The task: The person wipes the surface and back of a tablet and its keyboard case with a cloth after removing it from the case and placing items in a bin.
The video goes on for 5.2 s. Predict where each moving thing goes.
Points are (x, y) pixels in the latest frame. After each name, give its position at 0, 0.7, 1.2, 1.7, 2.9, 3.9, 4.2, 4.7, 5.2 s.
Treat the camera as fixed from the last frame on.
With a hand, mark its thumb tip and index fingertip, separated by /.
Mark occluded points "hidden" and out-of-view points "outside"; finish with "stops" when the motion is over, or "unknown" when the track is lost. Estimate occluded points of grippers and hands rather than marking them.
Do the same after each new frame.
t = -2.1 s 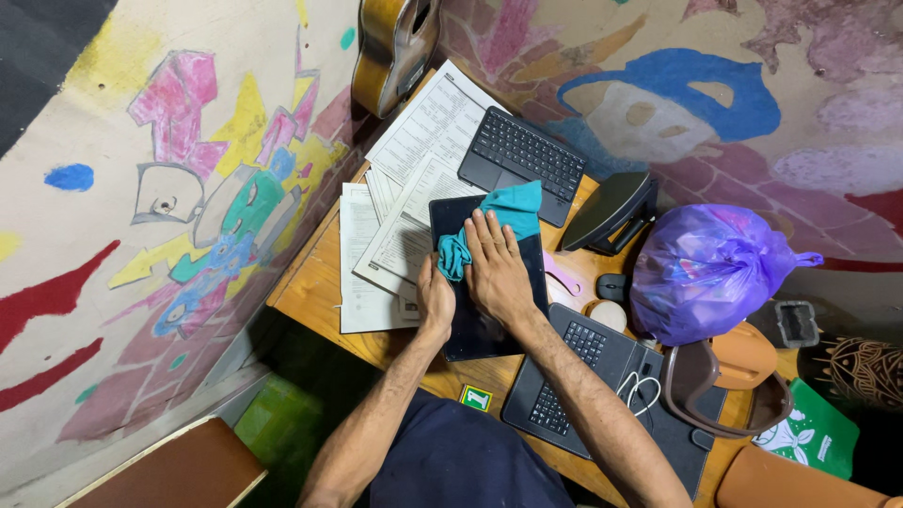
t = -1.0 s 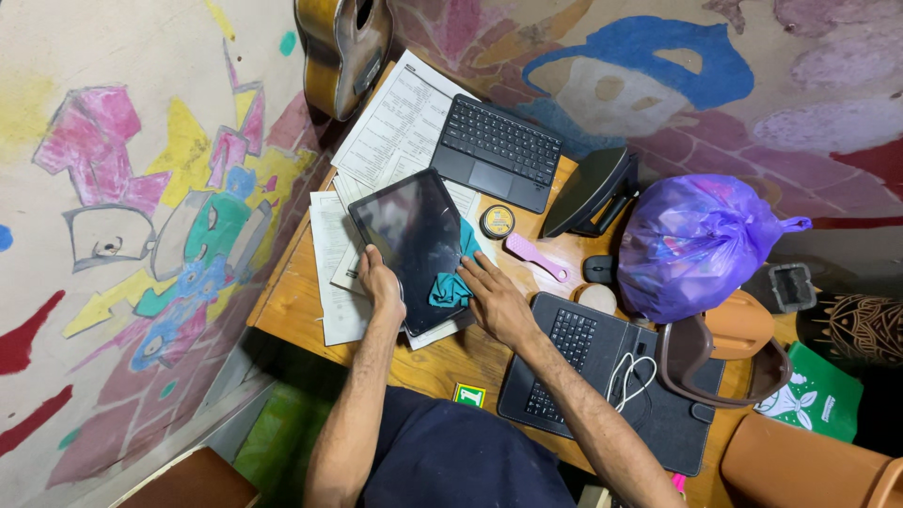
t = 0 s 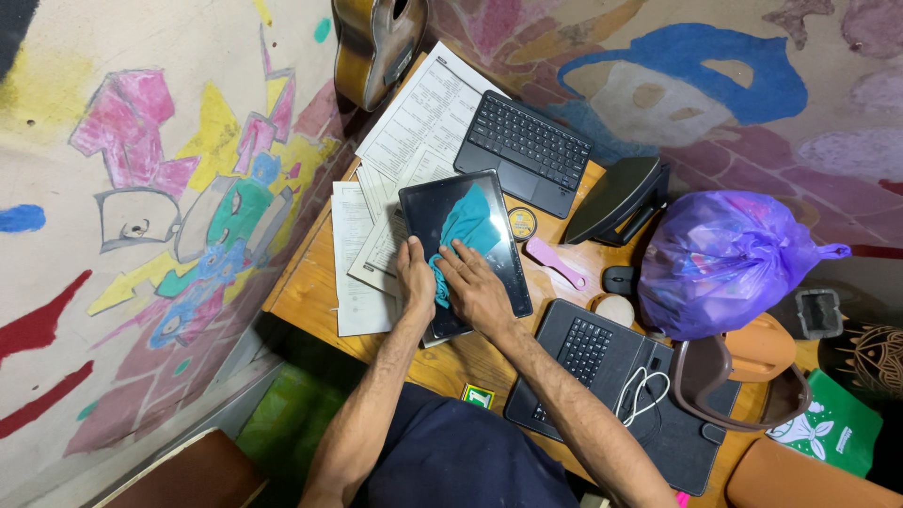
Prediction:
dark grey tablet: (464, 255) (480, 264) (478, 248) (466, 236) (432, 230) (424, 237) (422, 232) (416, 228) (422, 223)
teal cloth: (467, 234) (482, 213) (495, 220) (488, 243) (435, 259) (461, 260) (454, 258) (447, 229) (430, 182)
left hand: (411, 239)/(422, 235) (429, 242)/(430, 240) (421, 233)/(442, 232) (442, 224)/(431, 225) (396, 203)/(405, 199) (394, 201)/(398, 224) (403, 204)/(372, 202) (402, 204)/(365, 197) (405, 205)/(363, 187)
right hand: (452, 283)/(438, 260) (489, 232)/(484, 201) (515, 233)/(519, 220) (508, 257)/(508, 244) (436, 302)/(425, 284) (456, 297)/(461, 263) (448, 293)/(453, 260) (439, 261)/(443, 229) (425, 214)/(418, 185)

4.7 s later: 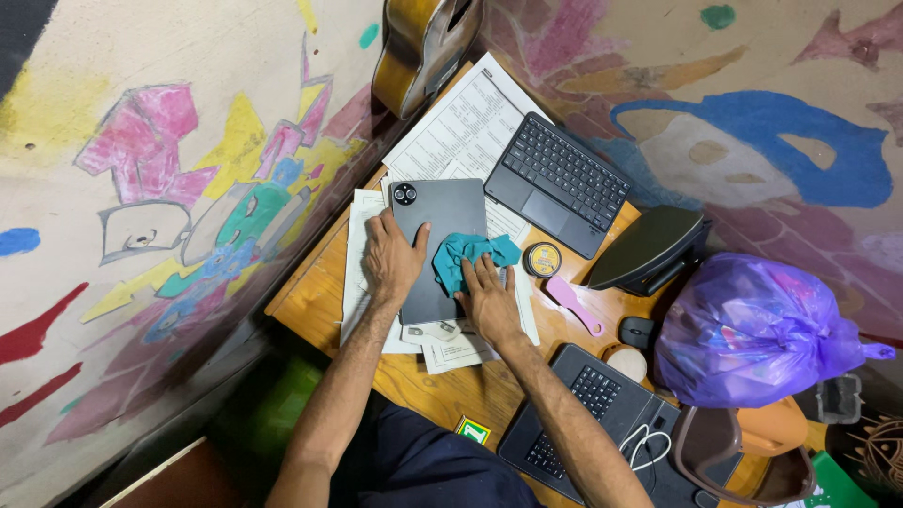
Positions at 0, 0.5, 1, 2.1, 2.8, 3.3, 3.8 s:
teal cloth: (471, 260) (460, 205) (429, 167) (453, 165) (472, 230) (471, 287) (435, 271)
left hand: (428, 227)/(390, 214) (430, 229)/(388, 204) (429, 233)/(386, 201) (430, 222)/(387, 201) (427, 230)/(383, 208) (485, 312)/(495, 289) (451, 298)/(449, 260)
right hand: (457, 292)/(467, 258) (450, 239)/(447, 206) (431, 223)/(408, 188) (463, 206)/(454, 172) (476, 290)/(469, 253) (481, 357)/(465, 328) (495, 376)/(482, 336)

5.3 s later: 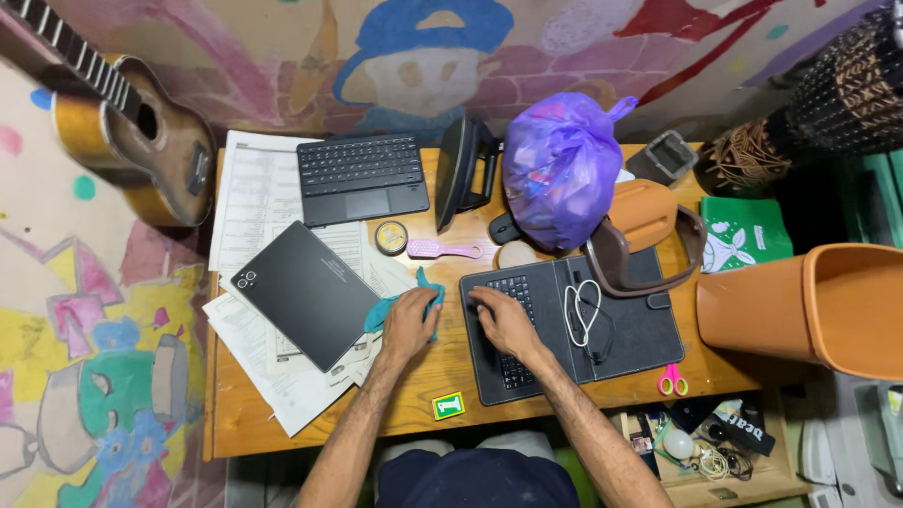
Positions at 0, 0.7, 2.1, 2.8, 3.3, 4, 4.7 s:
orange plastic bin: (811, 310) (811, 310) (807, 311) (807, 319) (826, 320) (687, 259) (496, 240)
left hand: (437, 306)/(435, 293) (555, 295)/(556, 281) (835, 344)/(798, 329) (812, 337)/(779, 332) (818, 323)/(778, 328) (659, 259)/(627, 280) (429, 234)/(403, 273)
right hand: (481, 307)/(472, 293) (617, 301)/(615, 282) outside outside outside (820, 250)/(815, 231) (592, 233)/(583, 213)

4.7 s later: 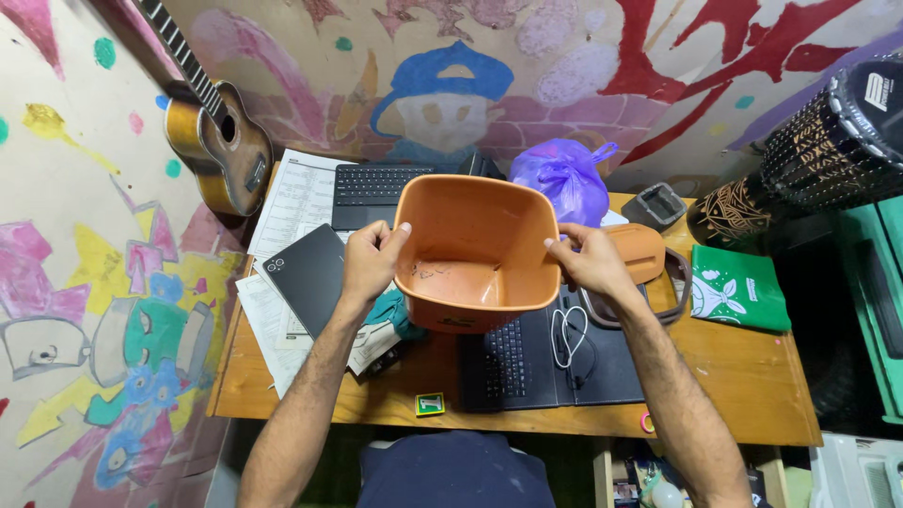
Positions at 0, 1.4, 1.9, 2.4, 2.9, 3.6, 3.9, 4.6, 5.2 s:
orange plastic bin: (477, 251) (443, 243) (440, 252) (447, 250) (457, 238) stops
tied purple plastic bag: (560, 181) (560, 181) (560, 181) (560, 181) (560, 181) (576, 195) (571, 195) (578, 198) (586, 204)
left hand: (406, 226)/(380, 254) (384, 230)/(367, 230) (402, 229)/(383, 222) (443, 236)/(425, 230) (552, 231)/(538, 214) (567, 184)/(567, 155) (565, 182)/(558, 162) (587, 162)/(570, 159) (614, 149)/(594, 147)
right hand: (548, 243)/(546, 229) (509, 238)/(512, 221) (523, 256)/(522, 235) (554, 263)/(550, 241) (597, 238)/(594, 217) (628, 166)/(626, 137) (625, 158)/(623, 130) (629, 159)/(633, 152) (632, 154)/(637, 144)

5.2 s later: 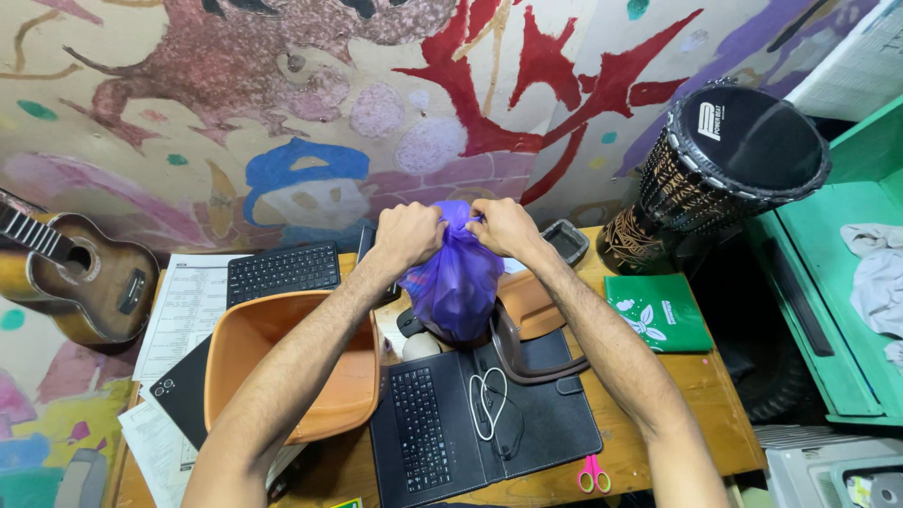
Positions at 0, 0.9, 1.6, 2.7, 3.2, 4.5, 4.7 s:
tied purple plastic bag: (453, 274) (517, 315) (645, 396) (721, 440) (701, 435) (714, 452) (714, 452)
left hand: (446, 227)/(430, 227) (543, 235)/(521, 238) (705, 333)/(677, 321) (779, 402)/(752, 387) (738, 395)/(720, 379) (596, 322)/(578, 311) (552, 318)/(534, 305)
right hand: (468, 226)/(474, 214) (559, 241)/(567, 230) (721, 342)/(733, 335) (798, 413)/(808, 409) (768, 411)/(773, 406) (640, 333)/(646, 295) (598, 327)/(602, 287)

